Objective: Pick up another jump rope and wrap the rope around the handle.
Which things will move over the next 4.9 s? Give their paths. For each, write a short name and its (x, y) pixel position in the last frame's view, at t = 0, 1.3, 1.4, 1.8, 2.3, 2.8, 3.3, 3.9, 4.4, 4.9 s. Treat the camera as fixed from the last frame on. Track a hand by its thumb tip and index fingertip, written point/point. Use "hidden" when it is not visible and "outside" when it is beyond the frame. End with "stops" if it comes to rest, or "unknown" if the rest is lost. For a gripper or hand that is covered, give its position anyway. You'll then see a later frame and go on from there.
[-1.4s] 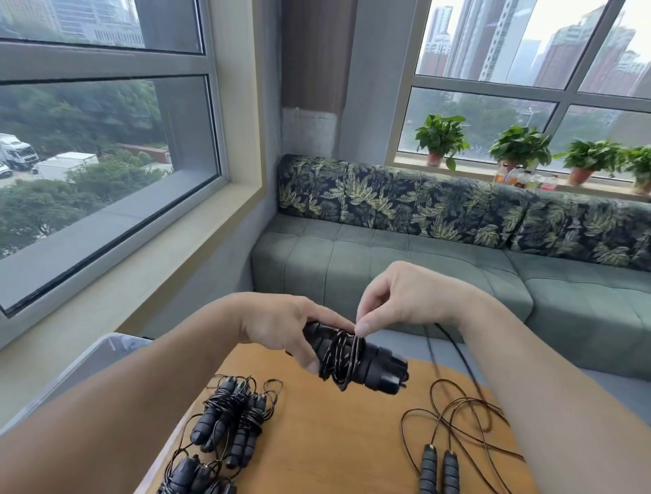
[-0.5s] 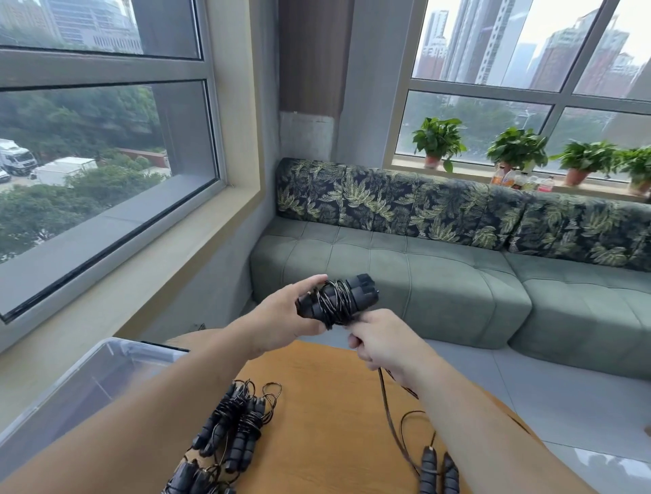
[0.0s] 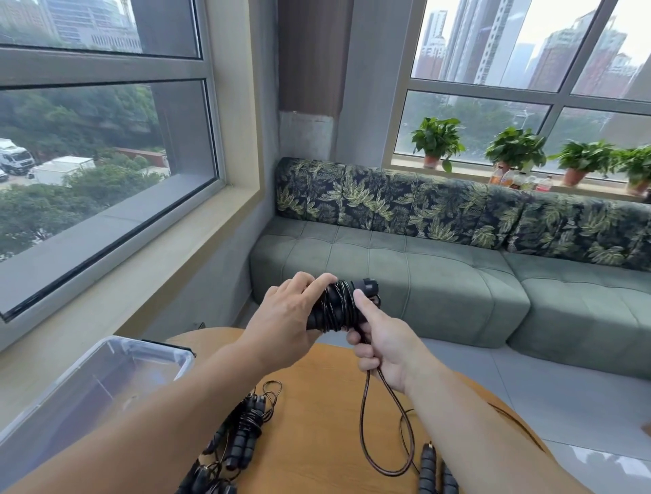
black jump rope with foam handles: (336, 307) (330, 309) (331, 310) (322, 326) (308, 330) (307, 327) (304, 331) (323, 343) (343, 358) (344, 354)
left hand: (323, 323)/(334, 275) (321, 323)/(347, 325) (322, 324)/(345, 326) (345, 319)/(342, 311) (320, 317)/(317, 319) (310, 310)/(328, 322) (316, 310)/(327, 327) (335, 321)/(348, 334) (356, 336)/(367, 350) (357, 331)/(369, 345)
right hand: (350, 291)/(344, 321) (378, 266)/(350, 287) (362, 277)/(343, 295) (342, 300)/(341, 320) (356, 322)/(356, 287) (363, 293)/(366, 315) (345, 321)/(370, 343) (371, 280)/(367, 317) (375, 283)/(395, 322) (382, 300)/(375, 304)

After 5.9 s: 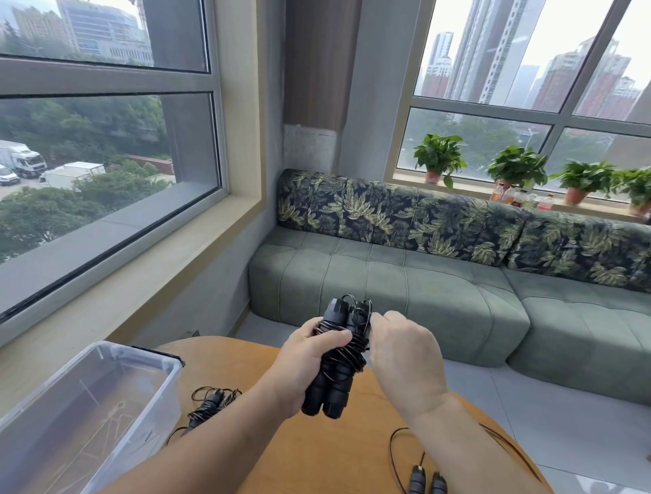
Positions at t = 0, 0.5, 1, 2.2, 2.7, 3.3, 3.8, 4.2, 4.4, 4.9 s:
black jump rope with foam handles: (339, 355) (341, 355) (331, 351) (323, 369) (323, 375) (324, 351) (321, 349) (303, 362) (294, 368) (293, 378)
left hand: (351, 337)/(350, 330) (348, 335)/(353, 327) (343, 332)/(340, 320) (336, 330)/(335, 343) (345, 335)/(336, 350) (353, 330)/(330, 325) (346, 359)/(323, 332) (327, 365)/(302, 347) (320, 368)/(297, 353) (316, 349)/(315, 364)
right hand: (384, 352)/(380, 351) (388, 362)/(385, 348) (382, 342)/(372, 343) (364, 377)/(357, 364) (358, 393)/(353, 359) (357, 333)/(354, 304) (343, 314)/(340, 321) (329, 337)/(324, 350) (315, 341)/(312, 356) (331, 325)/(325, 335)

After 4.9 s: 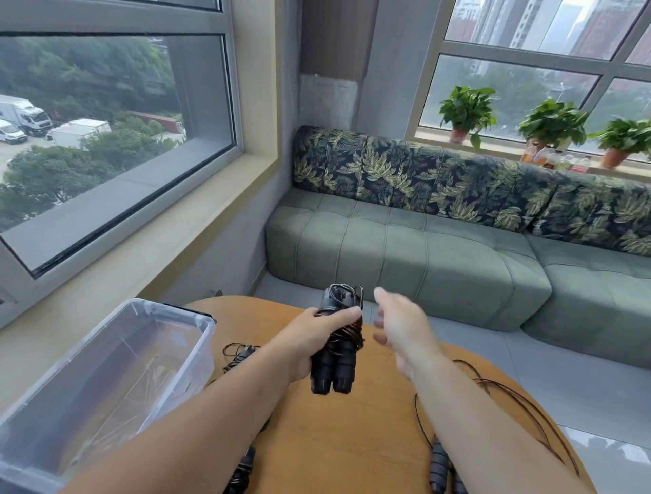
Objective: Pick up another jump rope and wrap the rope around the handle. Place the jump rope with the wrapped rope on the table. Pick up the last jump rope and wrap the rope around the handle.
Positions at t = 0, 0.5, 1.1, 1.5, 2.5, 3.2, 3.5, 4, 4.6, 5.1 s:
black jump rope with foam handles: (338, 340) (309, 346) (298, 405) (294, 398) (292, 405) stops
black jump rope with foam handles: (444, 464) (444, 464) (444, 464) (444, 464) (444, 464) (448, 449) (434, 426) (409, 382) (386, 336) (373, 311)
left hand: (362, 313)/(359, 327) (320, 333)/(304, 324) (293, 404)/(285, 385) (286, 407)/(281, 384) (428, 438)/(425, 444) (433, 449)/(438, 448) (420, 420)/(432, 418) (410, 411)/(398, 383) (401, 350)/(391, 343) (388, 309)/(382, 319)
right hand: (376, 289)/(368, 298) (326, 341)/(313, 345) (308, 416)/(299, 417) (301, 403)/(296, 403) (461, 438)/(454, 439) (451, 449)/(452, 450) (434, 432)/(433, 433) (406, 385)/(406, 400) (427, 322)/(398, 335) (363, 344)/(358, 354)

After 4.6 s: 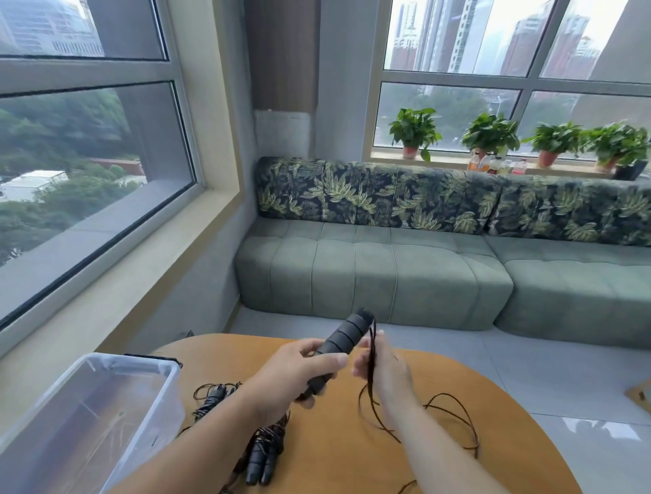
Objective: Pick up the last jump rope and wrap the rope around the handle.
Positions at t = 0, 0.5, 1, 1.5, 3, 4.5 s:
black jump rope with foam handles: (336, 351) (324, 329) (315, 320) (355, 340) (366, 303) (334, 272)
left hand: (348, 363)/(343, 357) (337, 325)/(335, 335) (319, 346)/(319, 325) (344, 373)/(350, 344) (353, 340)/(358, 310) (327, 301)/(342, 276)
right hand: (379, 332)/(354, 349) (321, 363)/(315, 374) (338, 345)/(355, 355) (346, 315)/(347, 311) (351, 284)/(355, 291) (339, 256)/(350, 261)

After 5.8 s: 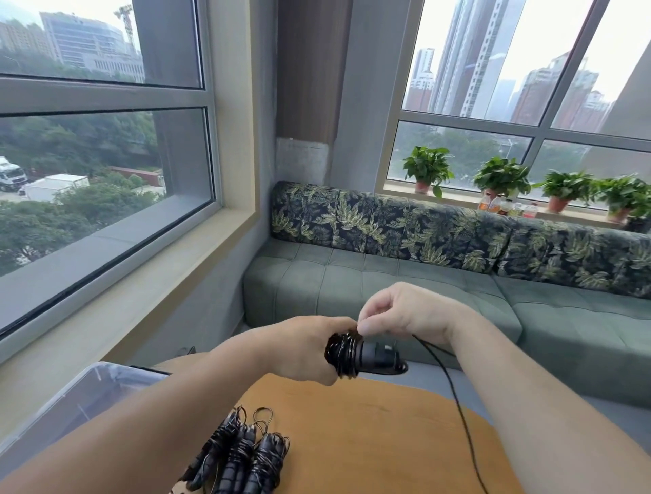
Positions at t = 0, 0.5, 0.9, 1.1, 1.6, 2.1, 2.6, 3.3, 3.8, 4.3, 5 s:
black jump rope with foam handles: (356, 355) (336, 313) (326, 317) (330, 350) (368, 361) (330, 310) (340, 357) (342, 365) (319, 335) (316, 336) (320, 356)
left hand: (333, 374)/(355, 347) (355, 331)/(351, 301) (307, 330)/(322, 291) (328, 363)/(335, 325) (372, 403)/(367, 370) (353, 329)/(335, 305) (354, 386)/(342, 341) (352, 379)/(355, 364) (334, 324)/(328, 325) (324, 313)/(337, 335) (332, 327)/(344, 351)
right hand: (354, 335)/(360, 333) (347, 318)/(351, 328) (329, 365)/(339, 383) (341, 356)/(350, 360) (352, 341)/(359, 336) (349, 340)/(336, 354) (363, 361)/(372, 370) (360, 351)/(356, 353) (357, 346)/(344, 350) (346, 357)/(352, 329) (348, 329)/(348, 335)

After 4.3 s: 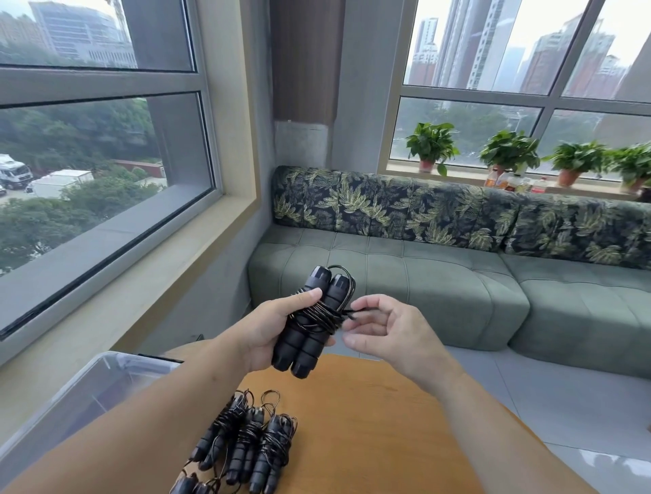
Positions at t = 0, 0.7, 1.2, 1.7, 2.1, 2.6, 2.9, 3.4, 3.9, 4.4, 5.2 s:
black jump rope with foam handles: (314, 320) (319, 339) (328, 366) (345, 335) (336, 326) (326, 316) (314, 315) (318, 314) (328, 316) (329, 304) (340, 305)
left hand: (322, 296)/(336, 317) (330, 310)/(344, 333) (345, 322)/(336, 337) (354, 355)/(330, 334) (344, 340)/(322, 327) (341, 326)/(321, 318) (325, 317)/(312, 317) (331, 326)/(312, 320) (345, 328)/(321, 326) (343, 317)/(318, 305) (349, 320)/(329, 294)
right hand: (345, 340)/(351, 311) (347, 311)/(347, 317) (353, 325)/(351, 336) (359, 310)/(355, 323) (354, 296)/(355, 319) (356, 301)/(347, 313) (336, 325)/(326, 293) (363, 279)/(348, 288) (349, 286)/(347, 294) (362, 303)/(356, 319) (370, 297)/(375, 271)

